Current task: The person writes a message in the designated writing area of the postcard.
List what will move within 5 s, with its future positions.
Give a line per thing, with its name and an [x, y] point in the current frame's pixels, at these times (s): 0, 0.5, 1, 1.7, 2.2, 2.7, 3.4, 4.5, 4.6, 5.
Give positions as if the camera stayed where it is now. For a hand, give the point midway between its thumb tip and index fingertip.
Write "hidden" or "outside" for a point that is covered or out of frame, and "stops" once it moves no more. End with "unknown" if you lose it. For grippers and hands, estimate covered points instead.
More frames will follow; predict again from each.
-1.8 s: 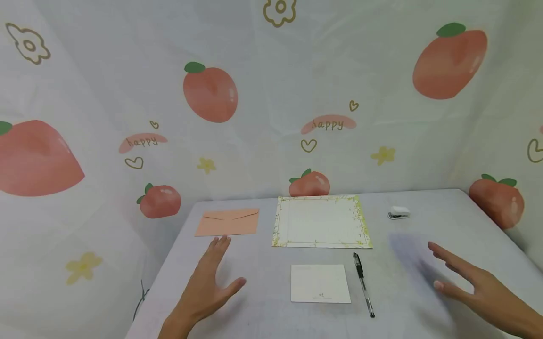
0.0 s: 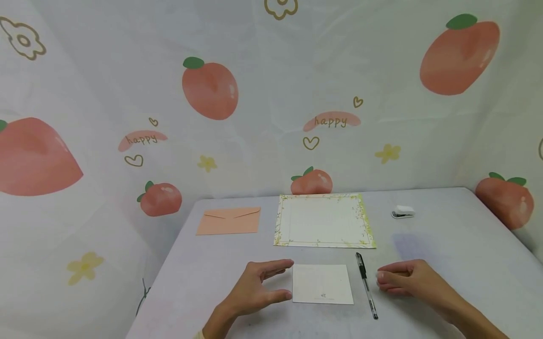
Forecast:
black gel pen: [367, 286] [367, 286] [368, 285] [355, 279] [345, 284] [350, 278] [353, 290] [357, 296] [368, 293] [406, 279]
pen cap with black clip: [360, 261] [360, 261] [358, 260] [331, 269] [317, 280] [316, 279] [318, 290] [318, 296] [311, 293] [286, 283]
left hand: [289, 281] [300, 284] [309, 291] [319, 280] [322, 285] [323, 284] [325, 297] [329, 302] unknown
right hand: [379, 277] [367, 285] [366, 288] [357, 284] [345, 285] [343, 278] [338, 293] [343, 298] [354, 295] [386, 282]

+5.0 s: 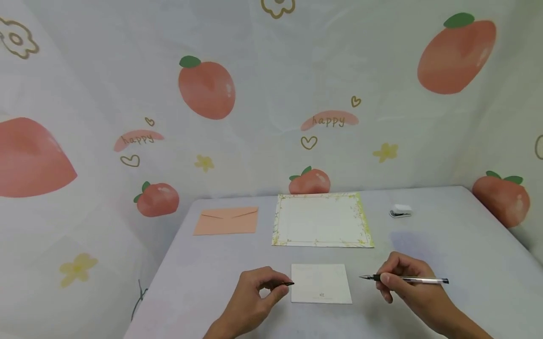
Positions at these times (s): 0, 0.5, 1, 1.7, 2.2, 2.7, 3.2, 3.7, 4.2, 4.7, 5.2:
black gel pen: [404, 279] [400, 274] [395, 265] [393, 256] [378, 249] [359, 248] [344, 251] [338, 259] [335, 263] stops
pen cap with black clip: [284, 283] [264, 270] [255, 279] stops
small white postcard: [321, 283] [321, 283] [321, 283] [321, 283] [319, 282] [328, 282] [332, 280] [325, 283] stops
left hand: [287, 288] [270, 276] [255, 277] [273, 272] [293, 285] [304, 286] stops
right hand: [385, 281] [383, 275] [377, 267] [375, 259] [360, 252] [339, 247] [324, 251] [319, 263] [318, 267] stops

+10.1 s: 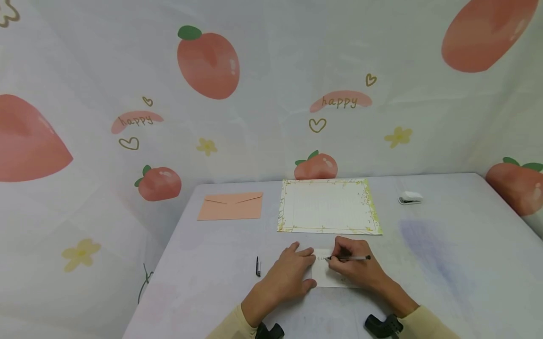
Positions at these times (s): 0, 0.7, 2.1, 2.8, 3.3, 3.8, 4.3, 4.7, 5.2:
black gel pen: [348, 258] [348, 258] [357, 250] [356, 256] stops

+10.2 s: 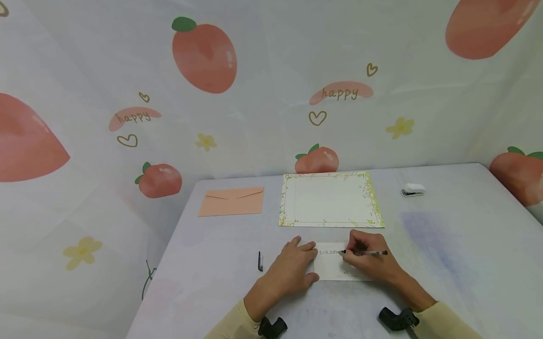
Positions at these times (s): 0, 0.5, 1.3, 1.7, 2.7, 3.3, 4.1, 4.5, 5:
black gel pen: [362, 252] [367, 249] [365, 252] [366, 252] [366, 251] [365, 250] [353, 247] [348, 251] [348, 253]
right hand: [348, 255] [352, 251] [350, 255] [350, 255] [351, 254] [350, 254] [335, 251] [332, 254] [331, 256]

